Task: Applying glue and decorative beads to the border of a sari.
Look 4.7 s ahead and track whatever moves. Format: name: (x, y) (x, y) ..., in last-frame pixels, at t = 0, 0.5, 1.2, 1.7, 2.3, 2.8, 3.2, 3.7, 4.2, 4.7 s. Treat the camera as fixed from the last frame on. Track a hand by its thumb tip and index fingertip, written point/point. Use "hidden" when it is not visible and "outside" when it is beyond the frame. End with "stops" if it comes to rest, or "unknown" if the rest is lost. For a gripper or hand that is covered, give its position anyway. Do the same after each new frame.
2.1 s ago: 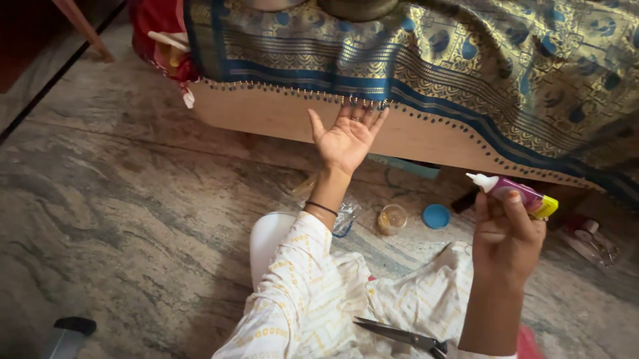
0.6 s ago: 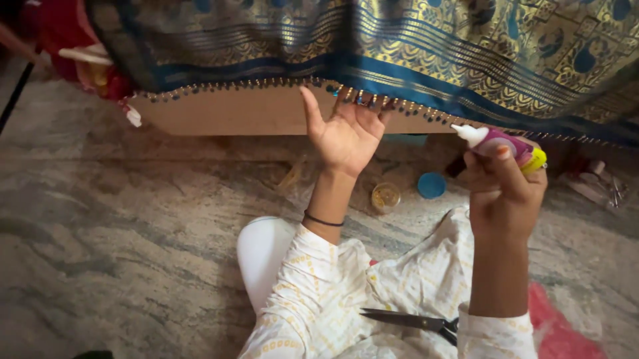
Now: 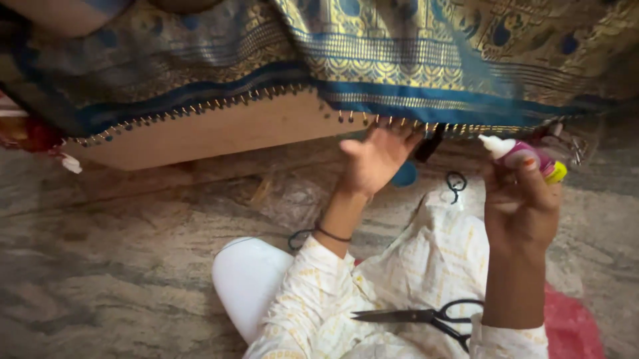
purple glue tube with white nozzle and yellow end: (524, 158) (548, 169) (635, 208) outside outside outside outside outside outside outside
blue and gold sari with beaded border: (369, 60) (396, 60) (429, 66) (438, 53) (475, 45) (542, 34) (526, 57) (531, 61) (548, 58) (552, 49)
left hand: (350, 139)/(407, 102) (381, 120)/(429, 114) (461, 122)/(512, 115) (505, 128)/(553, 127) (435, 138)/(528, 106) (518, 212)/(589, 152) (416, 124)/(542, 91) (417, 122)/(553, 93) (427, 117)/(568, 97) (435, 119)/(566, 93)
right hand: (530, 164)/(525, 156) (553, 178)/(548, 172) outside/(626, 202) outside outside outside outside outside outside outside

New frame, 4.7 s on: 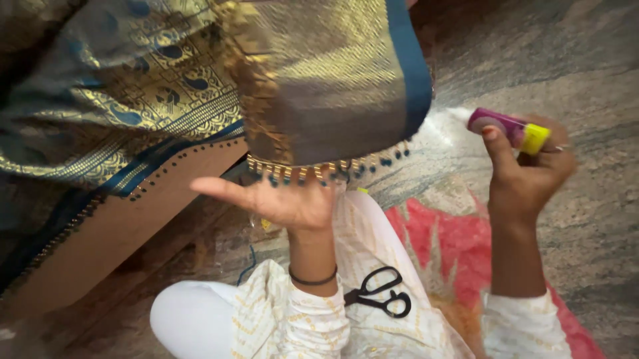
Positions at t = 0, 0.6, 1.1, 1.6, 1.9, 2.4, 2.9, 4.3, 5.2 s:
purple glue tube with white nozzle and yellow end: (501, 127) (476, 207) stops
blue and gold sari with beaded border: (235, 88) (229, 64) (232, 71) (234, 78) (201, 87) (186, 111) (198, 107) (162, 115) (154, 124)
left hand: (198, 188)/(265, 116) (369, 174)/(395, 149) (378, 191)/(381, 181) (185, 220)/(198, 207) (157, 212)/(164, 195) (148, 206)/(152, 186) (174, 157)/(174, 146) (80, 222)/(81, 187) (52, 250)/(47, 215)
right hand: (487, 137)/(506, 138) outside unknown

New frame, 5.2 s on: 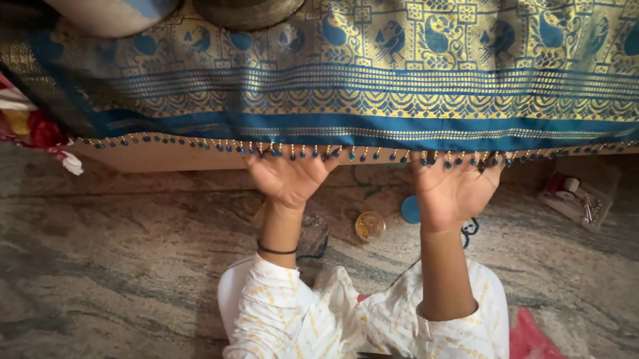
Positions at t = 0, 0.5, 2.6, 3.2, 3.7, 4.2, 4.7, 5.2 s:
blue and gold sari with beaded border: (349, 78) (357, 77) (325, 76) (332, 66) (350, 64) (353, 65) (359, 65) (346, 63)
left hand: (244, 133)/(291, 108) (215, 139)/(244, 117) (95, 202)/(104, 174) (320, 116)/(336, 98) (373, 131)/(384, 105) (382, 129)/(383, 121) (320, 113)/(354, 103) (278, 118)/(328, 99)
right hand: (507, 147)/(483, 124) (516, 152)/(497, 135) unknown

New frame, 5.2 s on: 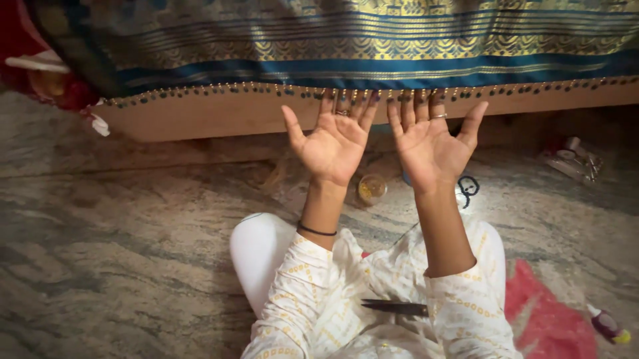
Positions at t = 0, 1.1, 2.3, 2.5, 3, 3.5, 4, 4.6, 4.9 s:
blue and gold sari with beaded border: (349, 44) (340, 48) (351, 48) (348, 48) (347, 45) (354, 37) (359, 37) (363, 40) (348, 41)
left hand: (282, 106)/(332, 81) (285, 101)/(337, 82) (298, 97)/(344, 78) (306, 95)/(348, 80) (322, 93)/(355, 84) (308, 89)/(352, 74) (311, 87)/(355, 76) (308, 90)/(352, 77) (285, 90)/(322, 75)
right hand: (487, 103)/(439, 90) (398, 99)/(408, 88) (412, 92)/(410, 91) (412, 93)/(407, 89) (415, 95)/(406, 91) (473, 90)/(426, 85) (414, 92)/(416, 88) (453, 83)/(418, 84) (460, 80)/(410, 78)

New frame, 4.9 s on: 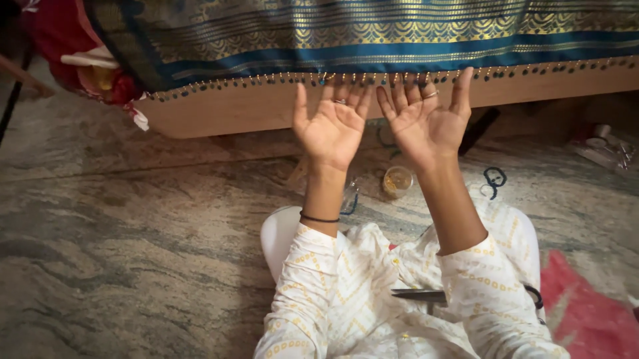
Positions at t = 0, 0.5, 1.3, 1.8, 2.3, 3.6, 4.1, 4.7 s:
blue and gold sari with beaded border: (359, 37) (336, 37) (328, 39) (310, 42) (292, 27) (281, 30) (281, 31) (293, 25)
left hand: (298, 86)/(333, 70) (263, 95)/(297, 73) (253, 95)/(288, 70) (217, 104)/(247, 78) (178, 116)/(201, 85) (176, 117)/(202, 90) (165, 120)/(187, 94) (145, 125)/(163, 94)
right hand: (473, 70)/(422, 71) (435, 69)/(392, 75) (401, 71)/(373, 76) (370, 67)/(342, 75) (324, 71)/(302, 72) (242, 83)/(252, 67) (250, 64)/(241, 64) (214, 91)/(233, 79)

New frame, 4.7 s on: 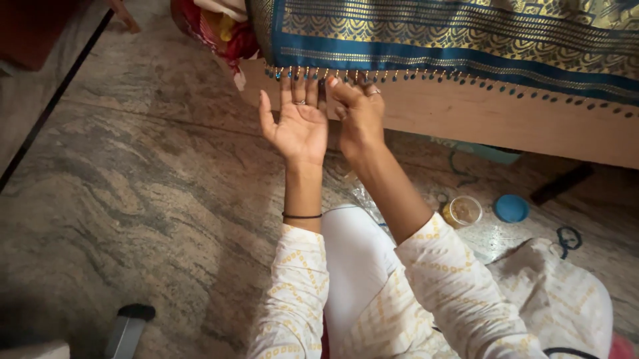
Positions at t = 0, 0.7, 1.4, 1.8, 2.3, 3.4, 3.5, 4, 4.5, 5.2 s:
blue and gold sari with beaded border: (439, 38) (446, 37) (480, 8) (466, 10) (471, 16) (499, 30) (489, 31) (510, 31) (513, 37) (535, 45)
left hand: (261, 95)/(286, 71) (243, 89)/(268, 67) (211, 104)/(239, 64) (203, 110)/(229, 73) (359, 111)/(377, 93) (429, 52)/(519, 36) (420, 54)/(501, 43) (425, 55)/(510, 49) (455, 50)/(529, 54) (509, 59)/(586, 75)
right hand: (333, 81)/(351, 74) (416, 65)/(369, 62) (426, 76)/(393, 75) (424, 79)/(393, 67) (425, 81)/(393, 63) (512, 103)/(488, 87) (523, 104)/(499, 89) (590, 110)/(575, 81) outside/(635, 103) outside

